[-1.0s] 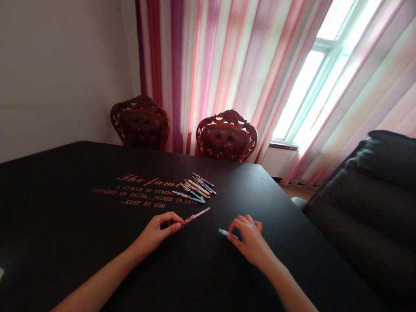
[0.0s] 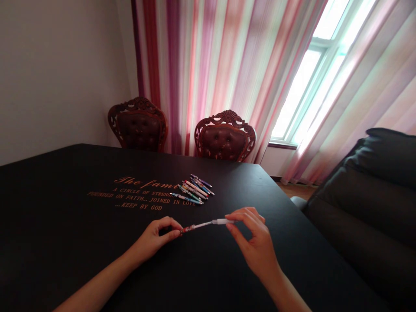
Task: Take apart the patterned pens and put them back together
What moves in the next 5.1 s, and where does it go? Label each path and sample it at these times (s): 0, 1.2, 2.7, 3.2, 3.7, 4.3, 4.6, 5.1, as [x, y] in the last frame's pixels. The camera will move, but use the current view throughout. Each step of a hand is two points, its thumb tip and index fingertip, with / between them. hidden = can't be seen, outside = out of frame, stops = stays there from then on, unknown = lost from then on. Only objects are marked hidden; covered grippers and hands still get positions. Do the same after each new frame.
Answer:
white pen grip section: [222, 222] [212, 233] [209, 233] [209, 233] [213, 232] [214, 234] [214, 231] [212, 231]
right hand: [230, 224]/[227, 222] [214, 236]/[212, 233] [213, 236]/[212, 230] [217, 234]/[216, 237] [222, 231]/[220, 238] [222, 229]/[224, 248] [222, 229]/[218, 237] [219, 228]/[219, 235]

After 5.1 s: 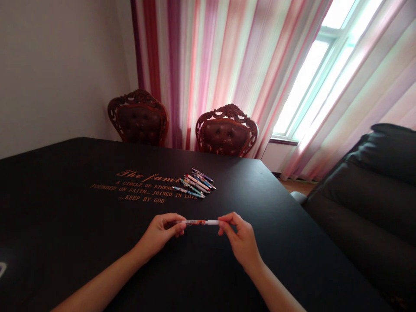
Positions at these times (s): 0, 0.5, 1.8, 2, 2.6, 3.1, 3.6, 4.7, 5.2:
left hand: [188, 225]/[189, 226] [188, 224]/[189, 224] [188, 225]/[189, 228] [187, 224]/[188, 227] [188, 223]/[188, 227] [187, 227]/[188, 229] [188, 226]/[188, 228] [181, 214]/[188, 212] [182, 216]/[188, 215]
right hand: [221, 220]/[221, 226] [226, 218]/[220, 228] [222, 221]/[222, 233] [221, 222]/[219, 227] [221, 223]/[219, 227] [222, 219]/[223, 242] [220, 223]/[220, 234] [215, 227]/[216, 226] [214, 228]/[216, 227]

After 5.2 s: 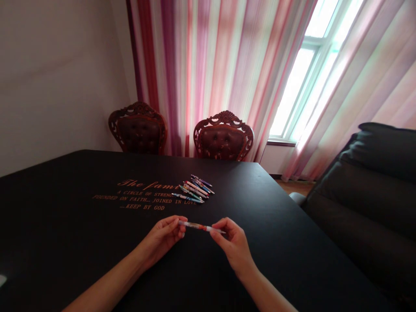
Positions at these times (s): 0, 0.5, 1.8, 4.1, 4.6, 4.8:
red and white patterned pen: [201, 227] [202, 225] [314, 276] hidden hidden hidden
blue patterned pen barrel: [181, 197] [181, 197] [181, 197] hidden hidden [196, 231]
left hand: [181, 221]/[187, 220] [179, 215]/[189, 215] [188, 222]/[195, 229] unknown
right hand: [211, 231]/[214, 231] [214, 229]/[214, 231] [323, 293]/[327, 299] unknown

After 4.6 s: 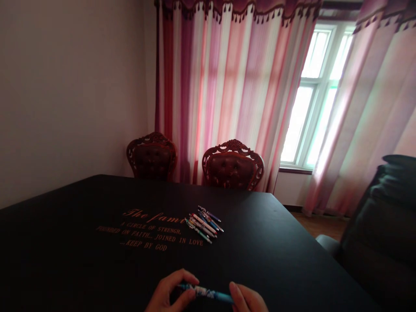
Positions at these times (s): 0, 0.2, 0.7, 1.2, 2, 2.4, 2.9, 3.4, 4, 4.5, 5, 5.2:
blue patterned pen barrel: hidden [202, 289] [200, 286] [203, 286] [205, 287] [205, 284] [199, 290] [195, 286] [192, 281] [198, 285] stops
black ink refill: hidden hidden hidden hidden hidden [226, 281] [226, 283] [226, 284] [217, 292] [210, 294] [206, 293] [206, 294]
blue rubber pen grip: hidden hidden [223, 287] [223, 285] [225, 286] [241, 282] [244, 282] [243, 282] [236, 287] [229, 289] [244, 277] [234, 296]
white pen tip tube: hidden hidden hidden hidden hidden [235, 281] hidden hidden [231, 288] [223, 291] [240, 277] [231, 300]

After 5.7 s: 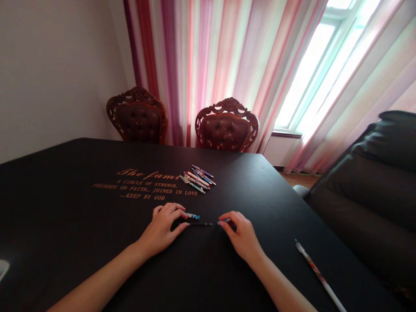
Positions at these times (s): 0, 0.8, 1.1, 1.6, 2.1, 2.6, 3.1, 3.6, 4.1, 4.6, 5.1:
blue patterned pen barrel: [191, 216] [191, 216] [191, 216] [191, 216] [191, 216] [191, 216] [191, 216] [191, 216] [191, 216] [191, 216] [182, 216]
blue rubber pen grip: [223, 222] [204, 238] [201, 241] [199, 243] [200, 237] [198, 234] [197, 241] [198, 239] [186, 227] [194, 230] [194, 230]
white pen tip tube: [220, 224] [210, 236] [208, 238] [207, 240] [208, 240] hidden hidden hidden [225, 208] [216, 219] [216, 219]
left hand: [186, 224]/[188, 220] [199, 239]/[195, 244] [197, 245]/[194, 243] [197, 246]/[195, 242] [196, 238]/[196, 240] [195, 234]/[195, 233] [199, 244]/[200, 241] [199, 243]/[199, 240] [189, 230]/[191, 227] [168, 202]/[174, 200] [174, 214]/[179, 208]
right hand: [222, 221]/[220, 221] [204, 242]/[204, 237] [200, 246]/[202, 239] [197, 250]/[199, 242] [194, 244]/[199, 239] [206, 232]/[206, 249] [203, 239]/[209, 254] [205, 237]/[215, 253] [229, 213]/[230, 224] [230, 212]/[225, 213] [229, 214]/[225, 211]

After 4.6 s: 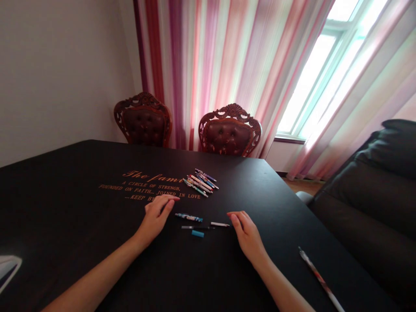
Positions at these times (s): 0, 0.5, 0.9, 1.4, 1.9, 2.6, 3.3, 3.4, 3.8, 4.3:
blue patterned pen barrel: [190, 218] [189, 218] [174, 201] [189, 216] [197, 217] stops
blue rubber pen grip: [198, 234] [198, 234] [198, 234] [198, 234] [199, 231] [194, 220] [197, 226] stops
white pen tip tube: [220, 224] [220, 224] [220, 224] [220, 224] [220, 223] [212, 223] [211, 225] stops
left hand: [174, 204]/[179, 202] [179, 216]/[183, 211] [172, 203]/[176, 203] [178, 216]/[180, 214] [193, 230]/[198, 223] [192, 223]/[192, 221] [195, 227]/[195, 227] [195, 229]/[197, 228] [197, 227]/[196, 224] [197, 230]/[196, 227]
right hand: [234, 216]/[228, 217] [233, 218]/[229, 215] [232, 220]/[228, 218] [232, 222]/[227, 219] [230, 225]/[226, 224] [224, 227]/[221, 228] stops

